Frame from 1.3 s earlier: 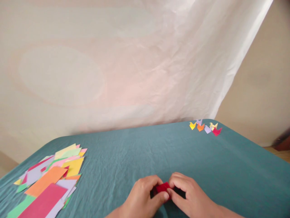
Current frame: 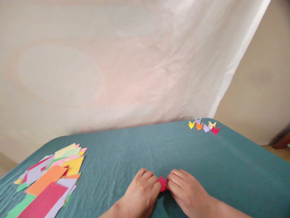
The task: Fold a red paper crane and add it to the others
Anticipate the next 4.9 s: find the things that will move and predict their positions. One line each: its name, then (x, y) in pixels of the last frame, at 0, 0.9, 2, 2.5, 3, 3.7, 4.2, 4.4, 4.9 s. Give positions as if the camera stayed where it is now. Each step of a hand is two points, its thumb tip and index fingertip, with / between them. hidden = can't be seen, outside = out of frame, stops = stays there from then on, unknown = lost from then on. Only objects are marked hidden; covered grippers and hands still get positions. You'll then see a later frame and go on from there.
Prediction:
left hand: (159, 191)/(159, 195) (158, 191)/(159, 194) (157, 186)/(158, 191) (157, 185)/(158, 190) (157, 186)/(158, 191) (157, 185)/(157, 191) (155, 185)/(156, 190) (158, 190)/(162, 193) (160, 197)/(164, 194)
right hand: (170, 187)/(172, 194) (168, 188)/(171, 193) (170, 185)/(170, 190) (176, 200)/(167, 195) stops

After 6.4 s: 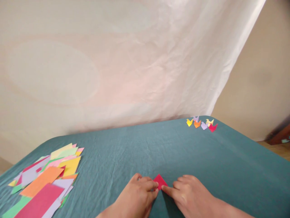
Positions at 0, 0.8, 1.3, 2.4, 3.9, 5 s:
red folded origami paper: (160, 182) (164, 185) (164, 187) (163, 185) (164, 183) (164, 182)
left hand: (156, 201)/(161, 199) (159, 202)/(167, 197) (155, 201)/(163, 198) (155, 202)/(166, 194) (152, 205)/(172, 195) (155, 204)/(170, 194)
right hand: (174, 195)/(164, 191) (170, 178)/(161, 176) (167, 183)/(162, 185) (170, 189)/(169, 193) (169, 181)/(170, 185) (179, 198)/(168, 189)

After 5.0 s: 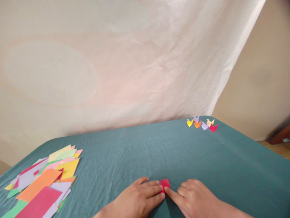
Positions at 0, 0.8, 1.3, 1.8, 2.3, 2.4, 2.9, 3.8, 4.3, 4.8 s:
left hand: (155, 209)/(171, 199) (153, 208)/(173, 199) (154, 206)/(173, 200) (155, 205)/(172, 198) (154, 206)/(173, 200) (153, 205)/(173, 201) (162, 192)/(166, 194) (160, 190)/(165, 191) (162, 193)/(164, 191) (162, 194)/(164, 191)

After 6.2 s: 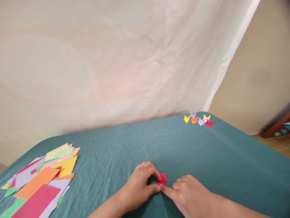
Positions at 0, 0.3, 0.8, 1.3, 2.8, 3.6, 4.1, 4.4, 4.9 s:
left hand: (161, 189)/(162, 183) (160, 191)/(164, 185) (160, 188)/(165, 183) (159, 189)/(165, 183) (158, 191)/(166, 182) (158, 192)/(167, 182) (156, 195)/(166, 182) (151, 173)/(157, 171) unknown
right hand: (176, 196)/(166, 192) (175, 193)/(168, 192) (175, 194)/(168, 192) (176, 191)/(169, 190) (175, 185)/(169, 188) (174, 183)/(168, 188) (175, 182)/(169, 190) (173, 173)/(164, 177) (168, 183)/(157, 183)

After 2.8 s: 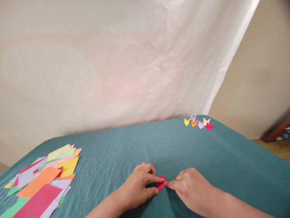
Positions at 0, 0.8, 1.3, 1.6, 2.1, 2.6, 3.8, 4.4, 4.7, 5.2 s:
red folded origami paper: (161, 183) (162, 183) (161, 183) (161, 182) (160, 185) (164, 174) (153, 154) (153, 158) stops
left hand: (158, 193)/(167, 183) (158, 193)/(167, 184) (157, 196)/(166, 183) (152, 174)/(157, 172) unknown
right hand: (175, 187)/(169, 189) (174, 184)/(168, 190) (175, 184)/(169, 192) (173, 175)/(165, 179) (168, 184)/(158, 184) (166, 175)/(161, 175) (156, 152)/(155, 156) (155, 159)/(157, 163) stops

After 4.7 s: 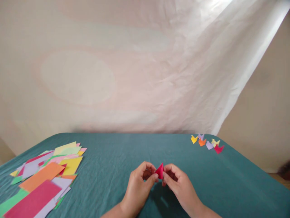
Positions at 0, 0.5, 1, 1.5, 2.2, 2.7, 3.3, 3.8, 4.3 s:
red folded origami paper: (160, 171) (160, 173) (160, 174) (159, 177) (157, 180) (159, 177) (159, 174) stops
left hand: (157, 175)/(156, 174) (158, 175)/(159, 178) (159, 176)/(160, 179) (158, 177)/(160, 177) (155, 171)/(155, 177) (156, 175)/(156, 179) (156, 171)/(154, 177) (155, 178)/(156, 183) (156, 179)/(157, 182)
right hand: (163, 172)/(163, 176) (162, 174)/(162, 178) (160, 177)/(161, 181) (157, 179)/(163, 184) (158, 179)/(159, 188) (160, 177)/(161, 184) (159, 178)/(159, 184) (160, 178)/(161, 184) (161, 179)/(162, 185)

